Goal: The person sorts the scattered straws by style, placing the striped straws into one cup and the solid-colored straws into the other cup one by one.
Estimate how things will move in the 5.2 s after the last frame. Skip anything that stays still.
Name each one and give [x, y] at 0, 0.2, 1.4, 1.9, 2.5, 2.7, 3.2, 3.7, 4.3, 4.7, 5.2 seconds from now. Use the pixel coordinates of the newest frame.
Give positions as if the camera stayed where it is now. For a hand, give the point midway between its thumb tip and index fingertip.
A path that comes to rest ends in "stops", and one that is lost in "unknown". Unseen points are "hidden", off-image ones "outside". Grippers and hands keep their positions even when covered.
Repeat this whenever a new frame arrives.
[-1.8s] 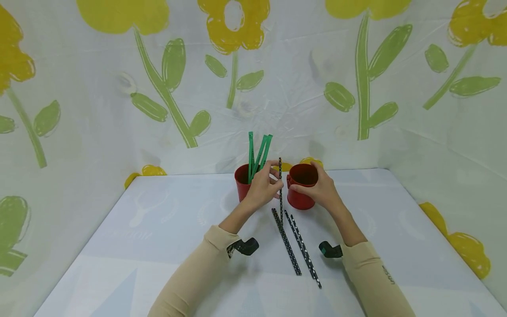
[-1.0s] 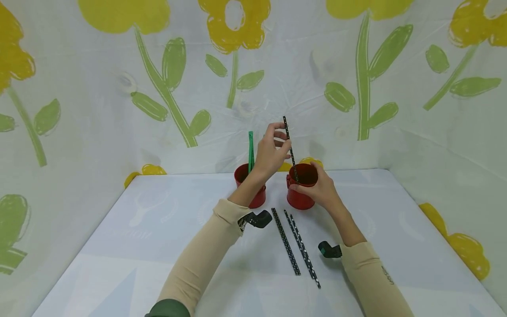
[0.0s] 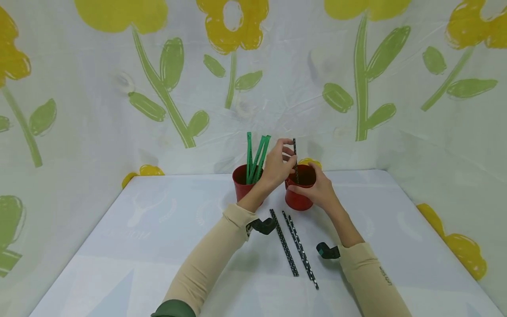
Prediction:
black patterned straw: [282, 242] [282, 242] [282, 242] [282, 242] [282, 242] [282, 242] [280, 245] [271, 248] [263, 247] stops
left hand: [295, 149] [294, 150] [285, 188] [279, 211] [278, 221] [278, 221] [277, 221] [269, 229] stops

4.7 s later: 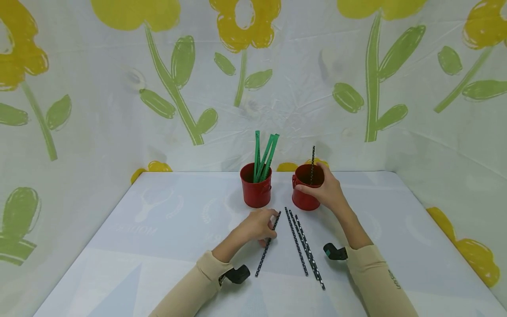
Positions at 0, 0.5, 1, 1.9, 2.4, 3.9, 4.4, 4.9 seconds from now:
black patterned straw: [268, 244] [268, 244] [268, 242] [278, 227] [287, 211] [306, 153] [309, 159] [309, 167]
left hand: [276, 228] [277, 229] [278, 229] [283, 213] [290, 203] [306, 145] [309, 151] [305, 152]

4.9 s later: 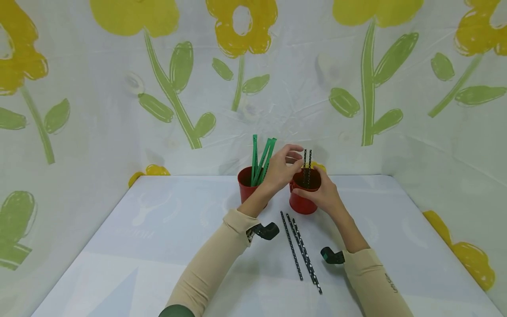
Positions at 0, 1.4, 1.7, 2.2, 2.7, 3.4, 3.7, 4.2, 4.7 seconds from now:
black patterned straw: [292, 246] [292, 246] [292, 246] [289, 247] [285, 247] [277, 247] [272, 244] stops
left hand: [302, 155] [290, 208] [287, 217] [286, 220] [282, 223] [278, 230] [278, 228] [279, 224] [279, 222]

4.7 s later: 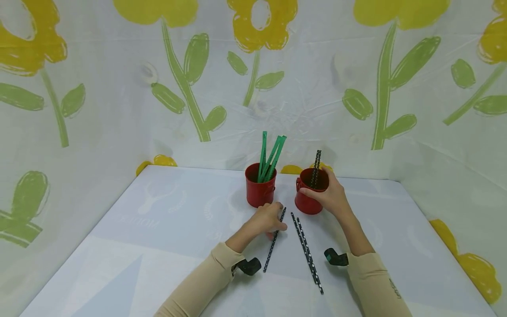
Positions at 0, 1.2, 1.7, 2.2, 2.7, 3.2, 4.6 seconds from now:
black patterned straw: [275, 240] [286, 226] [289, 216] [293, 206] [304, 175] [312, 151] [316, 170]
left hand: [284, 220] [293, 208] [294, 202] [296, 193] [303, 163] [313, 139] [316, 157]

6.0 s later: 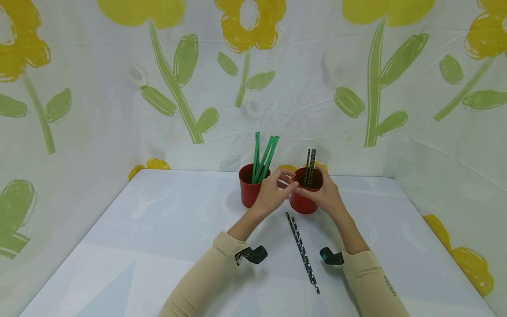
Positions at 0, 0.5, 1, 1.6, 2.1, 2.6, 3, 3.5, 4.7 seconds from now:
black straw with white spots: [299, 247] [299, 247] [299, 247] [299, 247] [299, 248] [296, 250] [289, 251] [278, 247] [280, 237]
left hand: [295, 180] [291, 201] [292, 211] [293, 222] [290, 223] [290, 226] [285, 226] [281, 227] [286, 216]

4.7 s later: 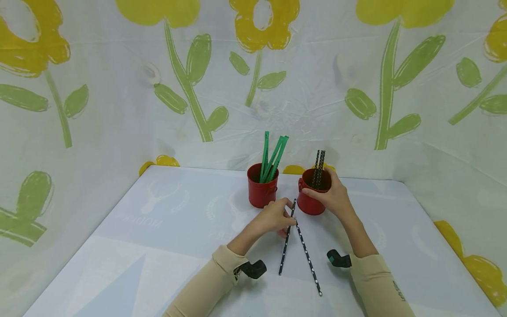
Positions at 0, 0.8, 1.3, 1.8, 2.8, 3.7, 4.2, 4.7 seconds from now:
black straw with white spots: [288, 237] [294, 221] [295, 208] [295, 190] [313, 155] [314, 164] [318, 165] [318, 170]
left hand: [294, 217] [298, 205] [295, 191] [294, 175] [311, 144] [314, 155] [317, 158] [317, 159]

